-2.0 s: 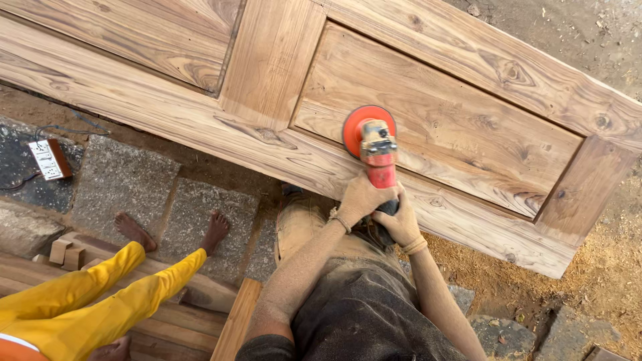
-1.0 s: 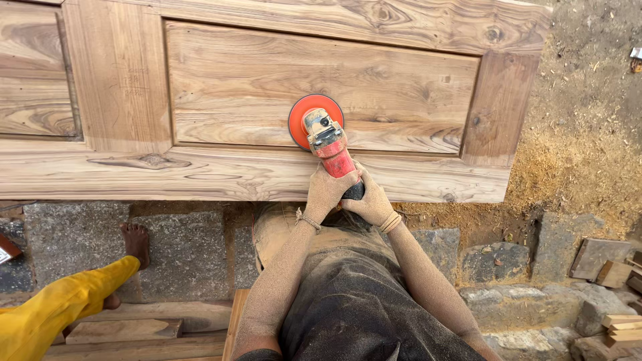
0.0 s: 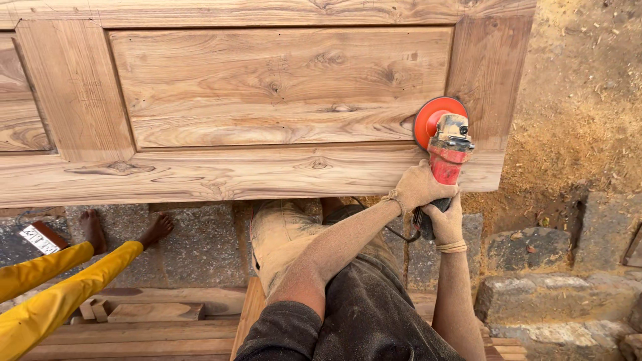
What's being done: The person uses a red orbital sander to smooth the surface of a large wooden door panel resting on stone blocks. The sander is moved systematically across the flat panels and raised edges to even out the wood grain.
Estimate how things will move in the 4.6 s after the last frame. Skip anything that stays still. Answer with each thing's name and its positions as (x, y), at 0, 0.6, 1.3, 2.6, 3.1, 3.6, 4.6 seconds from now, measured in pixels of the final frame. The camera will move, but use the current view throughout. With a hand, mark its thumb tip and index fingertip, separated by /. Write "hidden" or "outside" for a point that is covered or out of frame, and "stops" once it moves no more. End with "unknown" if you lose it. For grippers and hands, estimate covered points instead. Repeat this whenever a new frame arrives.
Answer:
red power sander with orange disc: (447, 154) (266, 161) (206, 130) (411, 135) (217, 126) (173, 129) (457, 129)
left hand: (455, 189)/(426, 171) (286, 194)/(275, 180) (236, 151)/(238, 149) (421, 174)/(394, 156) (240, 161)/(232, 150) (205, 151)/(202, 148) (465, 168)/(432, 150)
right hand: (422, 204)/(437, 185) (271, 221)/(289, 179) (231, 186)/(240, 141) (392, 191)/(403, 175) (229, 190)/(241, 158) (201, 186)/(212, 148) (429, 180)/(444, 167)

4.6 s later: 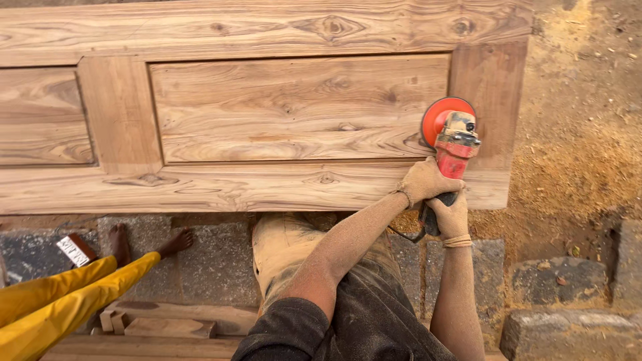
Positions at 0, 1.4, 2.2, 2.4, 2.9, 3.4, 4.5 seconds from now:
red power sander with orange disc: (454, 149) (225, 137) (223, 132) (271, 123) (384, 126) (454, 142) (182, 116)
left hand: (464, 186)/(434, 169) (240, 168)/(237, 163) (248, 155)/(239, 149) (294, 151)/(281, 143) (406, 162)/(387, 153) (463, 182)/(434, 167) (203, 139)/(207, 140)
right hand: (428, 198)/(444, 185) (228, 196)/(247, 170) (240, 186)/(254, 157) (280, 181)/(297, 151) (383, 188)/(401, 163) (429, 194)/(442, 180) (206, 172)/(221, 139)

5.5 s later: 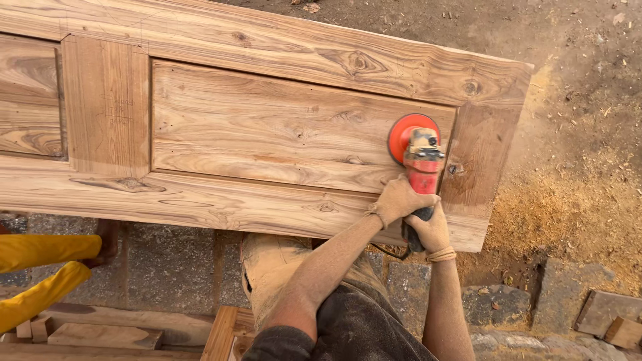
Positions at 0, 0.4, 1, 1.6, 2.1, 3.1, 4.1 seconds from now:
red power sander with orange disc: (423, 164) (430, 177) (208, 131) (236, 110) (188, 102) (306, 104) (472, 153)
left hand: (436, 201)/(411, 187) (434, 213)/(408, 194) (233, 163)/(227, 161) (262, 144)/(255, 142) (214, 131)/(205, 132) (329, 136)/(313, 128) (479, 189)/(445, 172)
right hand: (407, 215)/(421, 200) (403, 221)/(413, 207) (220, 191)/(236, 163) (244, 169)/(260, 141) (204, 163)/(220, 135) (310, 164)/(329, 140) (448, 198)/(457, 185)

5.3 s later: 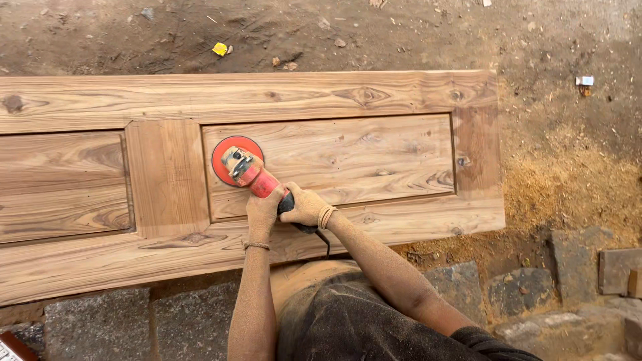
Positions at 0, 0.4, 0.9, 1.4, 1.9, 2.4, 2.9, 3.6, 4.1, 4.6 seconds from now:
red power sander with orange disc: (251, 174) (357, 161) (452, 145) (456, 202) (392, 205) (251, 220) (355, 208) (478, 224) (366, 284) (237, 297)
left hand: (283, 189)/(275, 195) (385, 180)/(367, 178) (471, 168)/(441, 165) (481, 227)/(451, 217) (413, 229)/(391, 219) (291, 231)/(283, 232) (385, 227)/(372, 230) (491, 265)/(456, 242) (387, 321)/(353, 287) (267, 337)/(249, 304)
right hand: (285, 217)/(287, 187) (377, 208)/(381, 182) (451, 187)/(456, 172) (456, 245)/(463, 232) (395, 250)/(402, 234) (288, 259)/(289, 228) (377, 254)/(380, 229) (456, 275)/(466, 256) (359, 334)/(370, 303) (254, 343)/(260, 310)

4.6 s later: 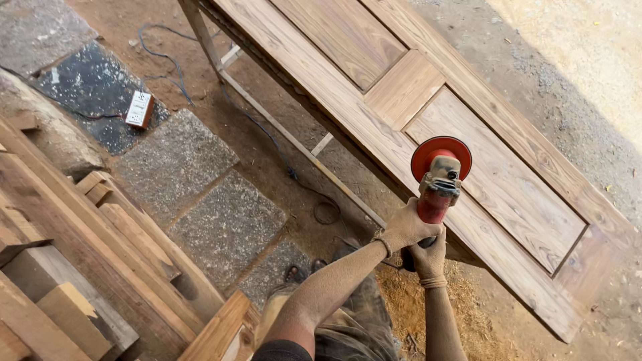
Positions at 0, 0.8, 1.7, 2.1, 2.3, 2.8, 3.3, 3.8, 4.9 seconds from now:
red power sander with orange disc: (437, 197) (343, 68) outside outside outside outside outside outside (349, 53)
left hand: (442, 234)/(423, 211) (350, 94)/(336, 89) outside/(253, 1) outside outside outside outside/(256, 2) (298, 4)/(284, 16) (350, 75)/(344, 75)
right hand: (406, 235)/(425, 221) (325, 110)/(348, 91) (233, 4)/(260, 3) outside outside outside outside (271, 6)/(296, 2) (325, 66)/(350, 68)

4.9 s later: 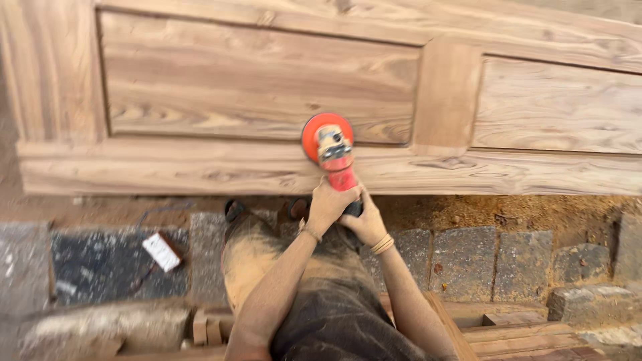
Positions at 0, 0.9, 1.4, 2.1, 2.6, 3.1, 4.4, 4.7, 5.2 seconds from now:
red power sander with orange disc: (337, 161) (305, 160) (208, 141) (159, 141) (162, 145) (158, 146) (407, 159) (398, 162) (413, 163)
left hand: (360, 190)/(345, 181) (324, 189)/(318, 179) (233, 167)/(223, 161) (190, 163)/(186, 161) (193, 166)/(184, 167) (189, 166)/(181, 162) (418, 188)/(395, 174) (412, 192)/(388, 178) (422, 195)/(397, 182)
right hand: (339, 217)/(353, 183) (312, 219)/(321, 181) (214, 205)/(224, 160) (181, 200)/(193, 159) (180, 204)/(190, 159) (178, 203)/(191, 158) (392, 206)/(410, 179) (389, 212)/(407, 181) (399, 207)/(414, 184)

